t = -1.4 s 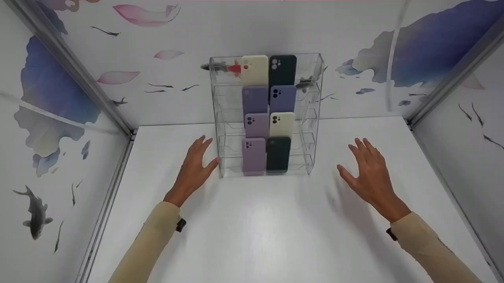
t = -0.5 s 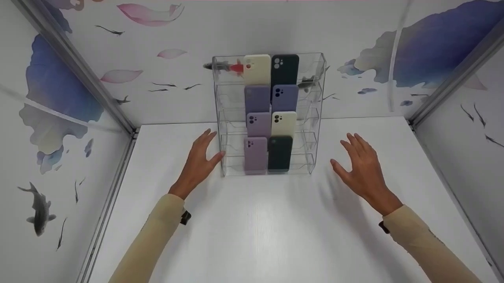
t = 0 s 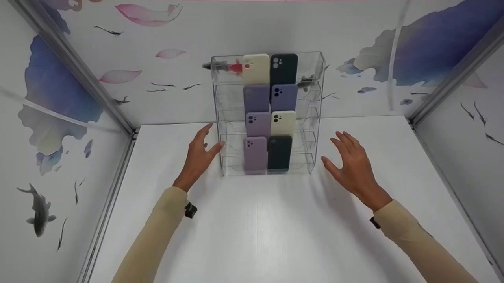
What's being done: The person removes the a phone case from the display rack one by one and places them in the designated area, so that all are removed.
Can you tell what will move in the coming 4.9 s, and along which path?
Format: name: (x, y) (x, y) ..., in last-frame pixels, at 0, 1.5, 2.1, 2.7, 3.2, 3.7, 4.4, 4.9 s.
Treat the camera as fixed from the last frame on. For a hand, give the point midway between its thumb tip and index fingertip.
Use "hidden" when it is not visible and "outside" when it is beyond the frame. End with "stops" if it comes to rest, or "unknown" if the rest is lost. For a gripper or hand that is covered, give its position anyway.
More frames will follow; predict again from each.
dark green phone case: (280, 153) (280, 153) (280, 153) (280, 153) (279, 152) (279, 153) (285, 153) (276, 164)
left hand: (222, 133) (223, 112) stops
right hand: (330, 149) (301, 146) (297, 147) (292, 147) (292, 142) (293, 146) (301, 147) (291, 157)

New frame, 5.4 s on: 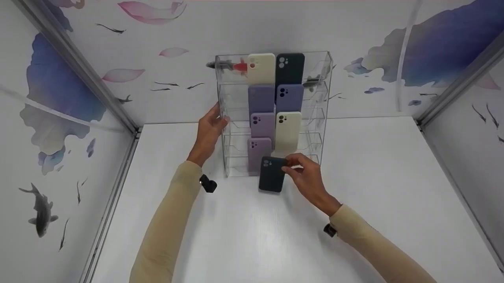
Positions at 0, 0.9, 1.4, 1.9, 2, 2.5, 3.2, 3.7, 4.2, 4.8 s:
dark green phone case: (272, 174) (254, 190) (249, 196) (241, 204) (240, 205) stops
right hand: (286, 165) (267, 175) (263, 179) (255, 185) (254, 186) (252, 188) (261, 189) (277, 179) (285, 165) (281, 151)

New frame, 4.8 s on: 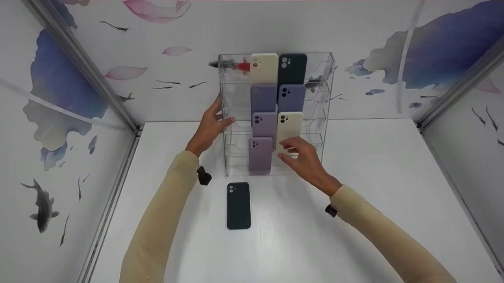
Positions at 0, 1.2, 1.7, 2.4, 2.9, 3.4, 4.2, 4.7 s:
light purple phone case: (261, 154) (261, 154) (260, 154) (261, 155) (261, 154) (267, 154) (271, 174) (268, 185)
right hand: (282, 151) (272, 146) (273, 146) (273, 146) (274, 146) (281, 145) (284, 164) (279, 173)

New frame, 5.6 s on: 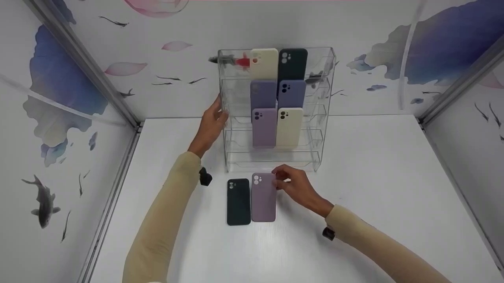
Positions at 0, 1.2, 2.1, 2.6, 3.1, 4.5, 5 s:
light purple phone case: (264, 197) (257, 201) stops
right hand: (275, 179) (269, 181) (269, 176) (281, 168) (301, 150) (317, 128) (312, 125)

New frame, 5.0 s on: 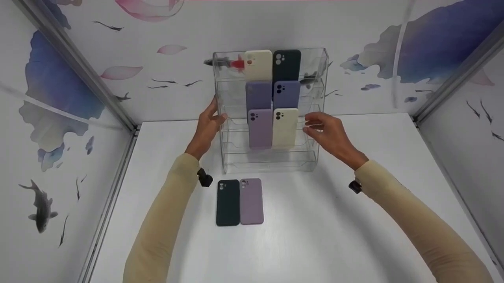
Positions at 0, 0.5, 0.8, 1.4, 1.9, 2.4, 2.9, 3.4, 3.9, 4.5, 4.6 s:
cream phone case: (285, 127) (285, 127) (285, 127) (285, 128) (287, 126) (286, 137) (285, 166) (285, 188) (278, 195) (275, 199) (274, 199)
right hand: (307, 125) (302, 120) (299, 119) (300, 118) (302, 116) (303, 126) (300, 152) (299, 171) (291, 177) (286, 180) (285, 181)

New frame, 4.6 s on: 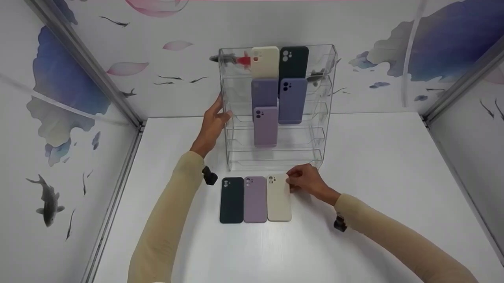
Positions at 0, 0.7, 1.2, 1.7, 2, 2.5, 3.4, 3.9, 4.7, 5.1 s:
right hand: (290, 179) (287, 175) (291, 162) (299, 147) (304, 137) (305, 126) (294, 122) (285, 120) (279, 120) (280, 121)

